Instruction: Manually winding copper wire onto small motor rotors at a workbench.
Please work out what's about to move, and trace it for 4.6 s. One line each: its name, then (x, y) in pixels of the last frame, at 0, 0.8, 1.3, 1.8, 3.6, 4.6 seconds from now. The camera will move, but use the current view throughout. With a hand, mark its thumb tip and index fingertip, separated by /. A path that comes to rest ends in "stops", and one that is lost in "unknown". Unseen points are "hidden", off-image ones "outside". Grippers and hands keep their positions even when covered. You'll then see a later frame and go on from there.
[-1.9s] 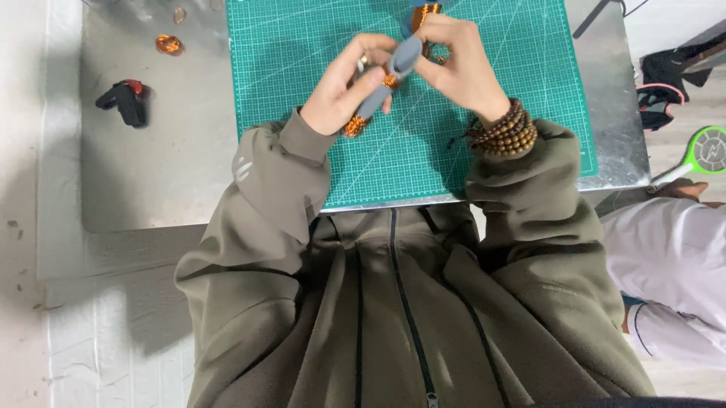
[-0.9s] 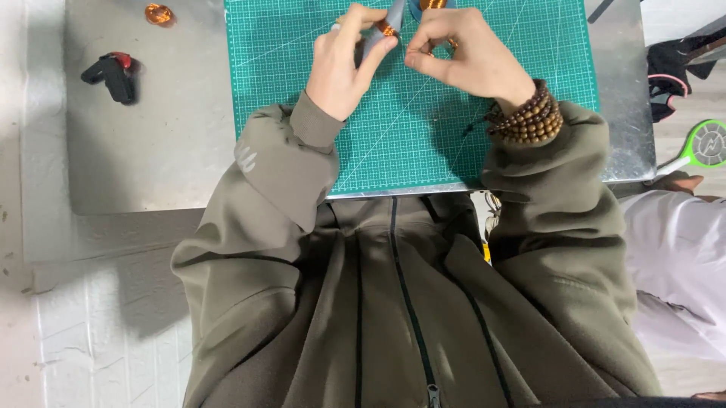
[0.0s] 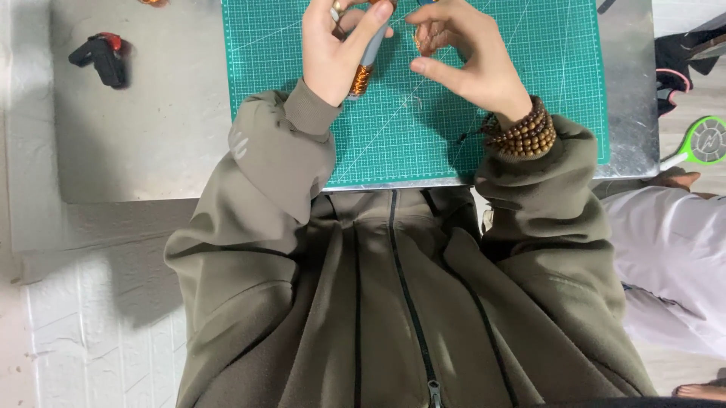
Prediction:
grey tube with copper windings: (373, 41) (374, 41) (382, 47) (381, 51) (379, 55) (378, 58)
loose thin copper wire: (420, 36) (418, 31) (427, 38) (424, 42) (423, 48) (435, 59)
left hand: (384, 13)/outside (381, 12)/outside (388, 26)/(405, 3) (402, 40)/outside (409, 40)/(413, 27) (406, 48)/(416, 16)
right hand: (410, 62)/(408, 23) (415, 55)/(418, 23) (431, 47)/(428, 39) (430, 50)/(433, 63) (439, 52)/(416, 42) (453, 46)/(422, 23)

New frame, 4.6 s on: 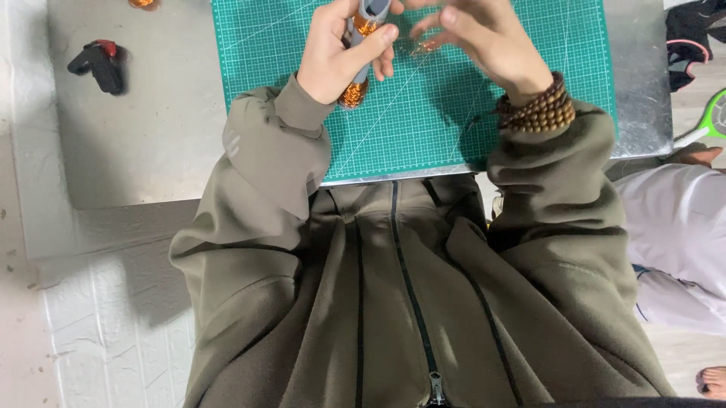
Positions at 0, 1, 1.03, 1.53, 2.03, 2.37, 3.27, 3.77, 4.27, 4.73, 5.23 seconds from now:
grey tube with copper windings: (363, 48) (360, 44) (361, 44) (368, 60) (369, 51) (381, 56) (375, 65) (378, 68) (388, 60) (391, 66) (376, 44)
loose thin copper wire: (423, 45) (414, 41) (414, 40) (425, 55) (458, 31) (454, 56) (429, 59) (426, 62) (450, 68) (455, 71) (431, 51)
left hand: (392, 35)/(400, 1) (393, 30)/outside (393, 29)/outside (402, 49)/(402, 51) (402, 51)/(397, 45) (409, 61)/(386, 60) (409, 67)/(405, 68) (413, 76)/(407, 76) (410, 64)/(401, 58) (409, 66)/(401, 52) (405, 44)/(400, 39)
right hand: (441, 30)/(408, 8) (431, 36)/(436, 45) (437, 32)/(441, 46) (436, 39)/(437, 35) outside/(441, 1) (433, 42)/(427, 72) (437, 65)/(436, 38) (445, 62)/(438, 42) (447, 35)/(432, 57) (437, 60)/(434, 74) (450, 32)/(456, 57)

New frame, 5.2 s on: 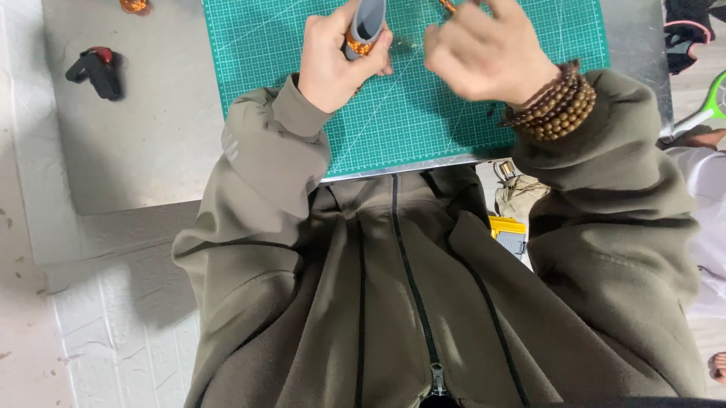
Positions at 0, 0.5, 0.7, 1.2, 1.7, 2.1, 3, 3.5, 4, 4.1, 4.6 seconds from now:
grey tube with copper windings: (362, 39) (363, 44) (370, 59) (365, 49) (362, 39) (360, 44) (356, 35) (355, 40) (354, 47) (353, 46) (363, 45)
loose thin copper wire: (417, 43) (427, 24) (451, 20) (416, 23) (422, 34) (417, 41) (443, 26) (457, 37) (452, 43) (457, 38) (450, 21)
left hand: (391, 37)/(386, 33) (388, 42)/(379, 31) (391, 53)/(383, 39) (387, 46)/(381, 35) (390, 42)/(382, 33) (384, 36)/(375, 28) (384, 29)/(383, 28) (384, 23)/(381, 29) (366, 26)/outside (368, 28)/(374, 19) (357, 13)/outside
right hand: (435, 23)/(444, 48) outside outside/(439, 8) (425, 22)/(415, 35) (424, 52)/outside (420, 71)/(400, 62) (434, 0)/(423, 11) (451, 27)/(426, 49) (458, 36)/(433, 50) (460, 34)/(436, 44) (450, 24)/(431, 36)

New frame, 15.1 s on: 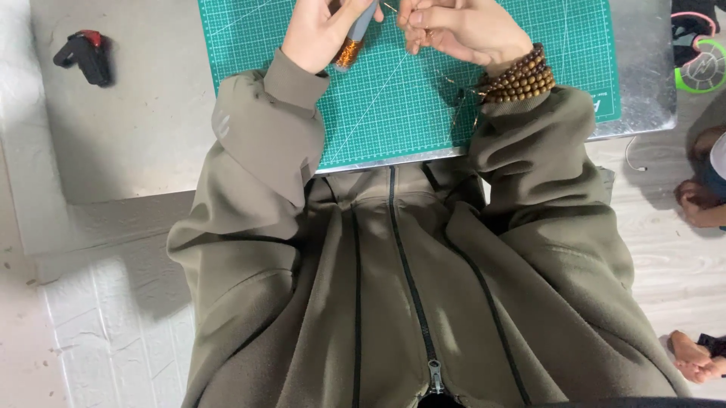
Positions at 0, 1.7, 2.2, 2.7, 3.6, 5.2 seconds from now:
grey tube with copper windings: (360, 23) (370, 16) (373, 17) (370, 13) (370, 15) (377, 2)
loose thin copper wire: (417, 34) (418, 21) (414, 15) (411, 8) outside (426, 34)
left hand: outside outside outside outside (387, 1)/outside (407, 2)/outside
right hand: (407, 17)/(399, 27) outside unknown

